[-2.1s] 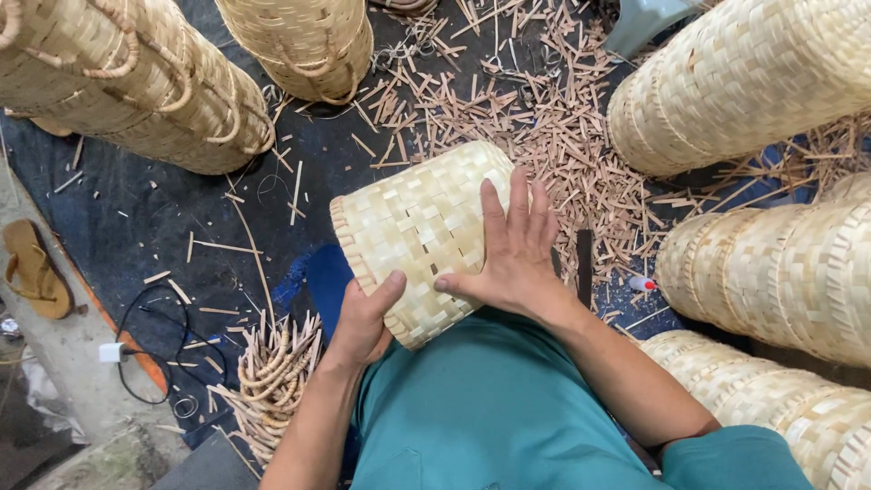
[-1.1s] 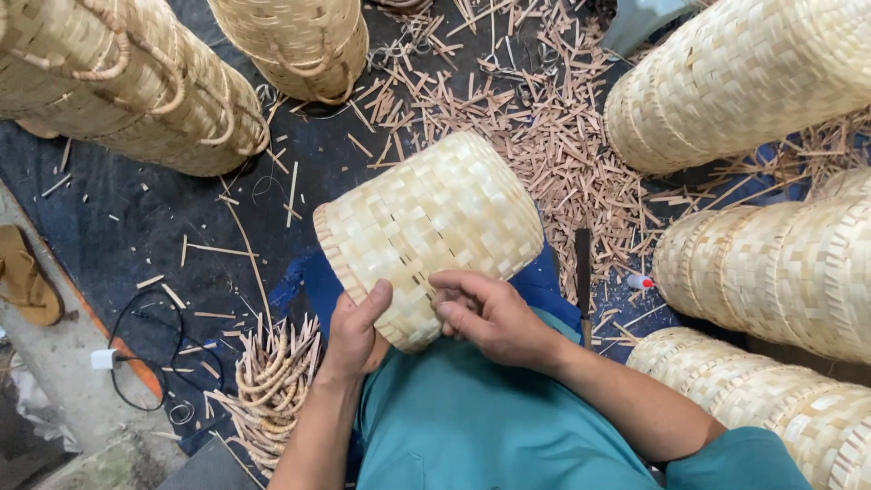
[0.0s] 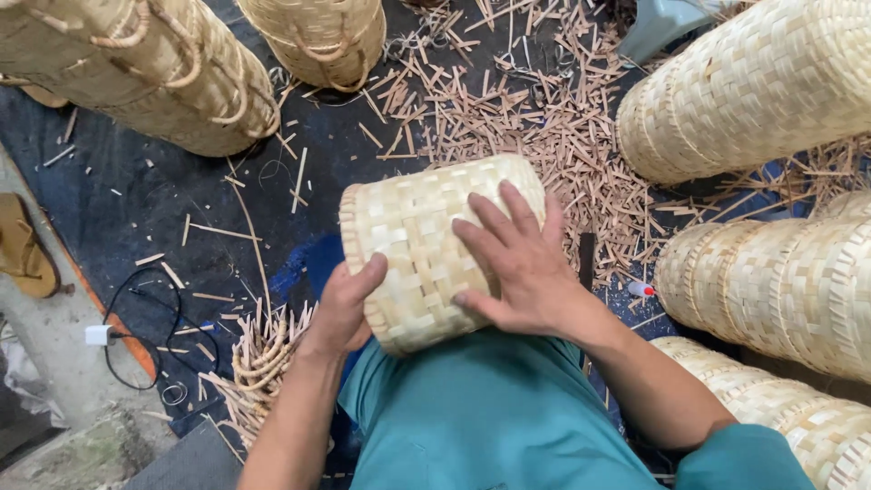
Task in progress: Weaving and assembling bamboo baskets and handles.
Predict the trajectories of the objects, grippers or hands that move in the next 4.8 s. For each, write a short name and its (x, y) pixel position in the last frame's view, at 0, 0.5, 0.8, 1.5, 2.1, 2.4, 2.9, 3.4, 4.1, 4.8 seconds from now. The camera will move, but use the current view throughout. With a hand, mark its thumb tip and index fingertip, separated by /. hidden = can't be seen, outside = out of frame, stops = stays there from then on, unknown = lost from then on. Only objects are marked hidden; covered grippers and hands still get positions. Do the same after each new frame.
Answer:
woven bamboo basket: (441, 250) (457, 246) (458, 239) (459, 240) (460, 243) (461, 244) (460, 254) (461, 252) (460, 254) (468, 253)
left hand: (384, 258)/(407, 235) (406, 277)/(421, 243) (410, 271)/(422, 239) (411, 273)/(427, 246) (416, 285)/(433, 251) (418, 285)/(438, 249) (384, 286)/(426, 253) (393, 275)/(437, 238) (404, 291)/(439, 246) (407, 287)/(426, 249)
right hand: (460, 304)/(461, 228) (457, 282)/(474, 227) (472, 308)/(453, 282) (473, 312)/(449, 281) (465, 276)/(484, 220) (456, 280)/(473, 221) (489, 283)/(515, 204) (482, 296)/(509, 212) (487, 293)/(514, 219) (445, 288)/(454, 211)

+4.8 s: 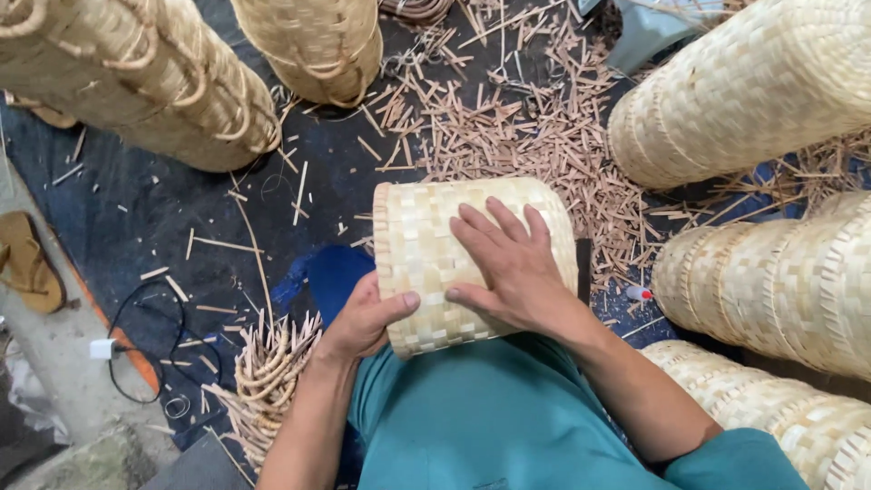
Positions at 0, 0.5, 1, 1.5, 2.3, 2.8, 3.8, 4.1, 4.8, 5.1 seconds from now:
woven bamboo basket: (472, 263) (488, 232) (457, 245) (456, 255) (464, 265) (468, 265) (461, 249) (458, 253) (459, 257) (474, 266)
left hand: (414, 297)/(432, 260) (334, 271)/(439, 227) (400, 298)/(420, 256) (423, 305)/(439, 261) (415, 291)/(439, 253) (411, 286)/(445, 263) (415, 285)/(444, 260) (414, 288)/(444, 263) (415, 298)/(447, 264) (405, 278)/(443, 254)
right hand: (451, 298)/(458, 222) (575, 194)/(566, 170) (512, 262)/(566, 190) (473, 295)/(529, 199) (478, 296)/(513, 225) (476, 303)/(505, 223) (497, 311)/(484, 273) (484, 312)/(464, 279) (487, 318)/(465, 288) (489, 291)/(491, 240)

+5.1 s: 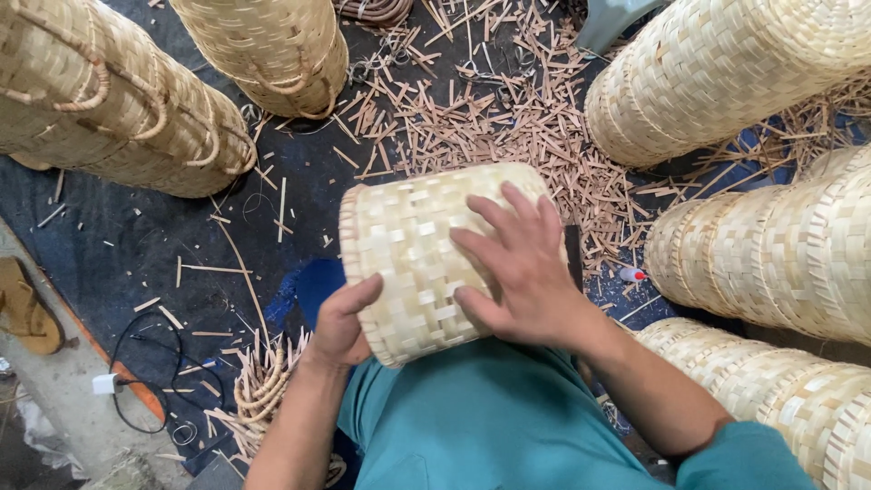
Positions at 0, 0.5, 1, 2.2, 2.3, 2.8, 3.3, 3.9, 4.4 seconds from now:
right hand: (463, 284)/(459, 232) (456, 288)/(455, 226) (455, 299)/(449, 224) (471, 320)/(449, 283) (470, 320)/(448, 282) (473, 330)/(455, 282) (476, 323)/(456, 281) (468, 298)/(455, 269) (457, 290)/(454, 244)

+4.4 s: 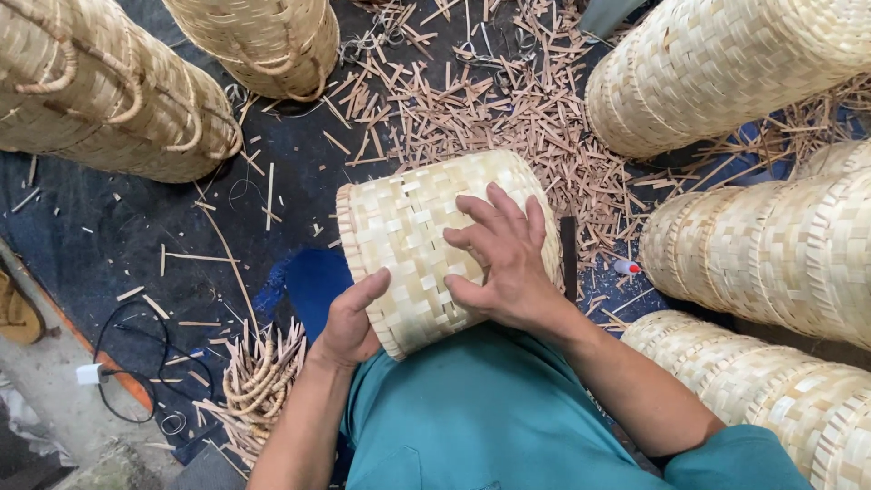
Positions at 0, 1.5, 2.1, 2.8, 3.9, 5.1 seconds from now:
left hand: (384, 274)/(419, 242) (377, 264)/(416, 240) (370, 248)/(412, 228) (384, 275)/(408, 233) (398, 287)/(416, 254) (400, 275)/(415, 250)
right hand: (452, 286)/(450, 239) (454, 283)/(447, 232) (449, 269)/(447, 221) (445, 291)/(466, 198) (447, 301)/(460, 200) (458, 331)/(436, 289)

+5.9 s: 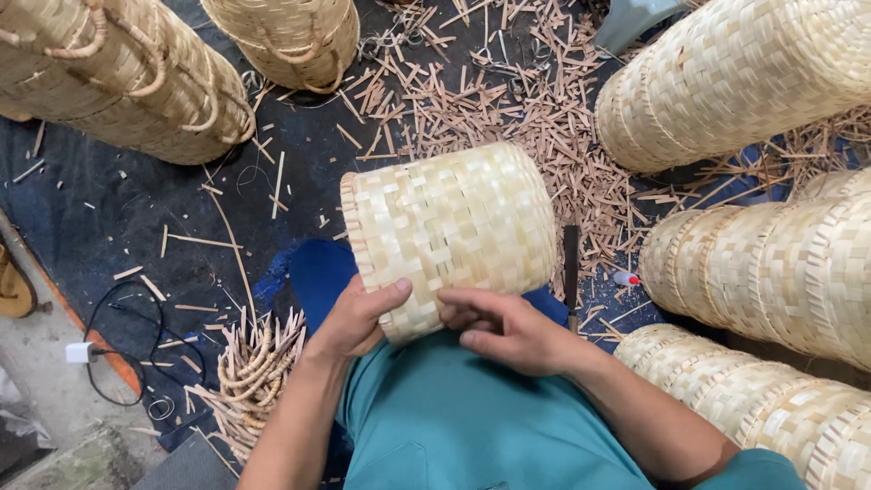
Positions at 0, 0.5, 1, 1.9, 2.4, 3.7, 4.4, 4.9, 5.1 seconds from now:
woven bamboo basket: (449, 237) (454, 245) (454, 248) (453, 252) (457, 251) (459, 255) (464, 257) (463, 256) (467, 245)
left hand: (406, 285)/(424, 254) (405, 289)/(422, 255) (405, 287)/(422, 256) (378, 272)/(423, 239) (404, 282)/(427, 240) (407, 278)/(419, 246) (408, 279)/(422, 244) stops
right hand: (467, 342)/(442, 296) (444, 289)/(442, 243) (454, 288)/(448, 241) (467, 281)/(469, 241) (457, 286)/(458, 226) (448, 280)/(462, 232) (451, 283)/(464, 229) (447, 286)/(467, 225) (468, 315)/(466, 267)

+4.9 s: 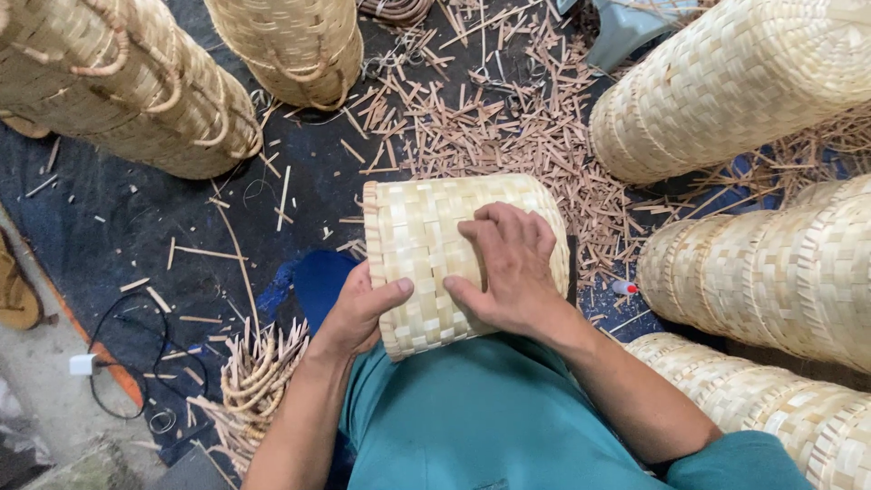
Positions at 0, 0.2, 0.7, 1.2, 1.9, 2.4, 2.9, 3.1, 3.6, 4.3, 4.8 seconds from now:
woven bamboo basket: (464, 261) (468, 250) (456, 253) (452, 257) (455, 230) (421, 248) (418, 197) stops
left hand: (410, 283)/(425, 245) (415, 285)/(420, 247) (411, 284)/(421, 249) (394, 277)/(411, 243) (360, 280)/(372, 242) (346, 285)/(322, 269) (258, 468)/(259, 462) (242, 449)/(233, 441) (274, 423)/(244, 402) (271, 419)/(260, 406) (283, 351)/(281, 345)
right hand: (449, 288)/(468, 229) (470, 316)/(468, 269) (469, 329)/(446, 285) (491, 288)/(490, 256) (583, 186)/(536, 185) (470, 251)/(465, 212) (469, 184)/(472, 184) (473, 189)/(478, 186) (547, 224)/(551, 211) (529, 269)/(535, 254) (330, 384)/(300, 344)

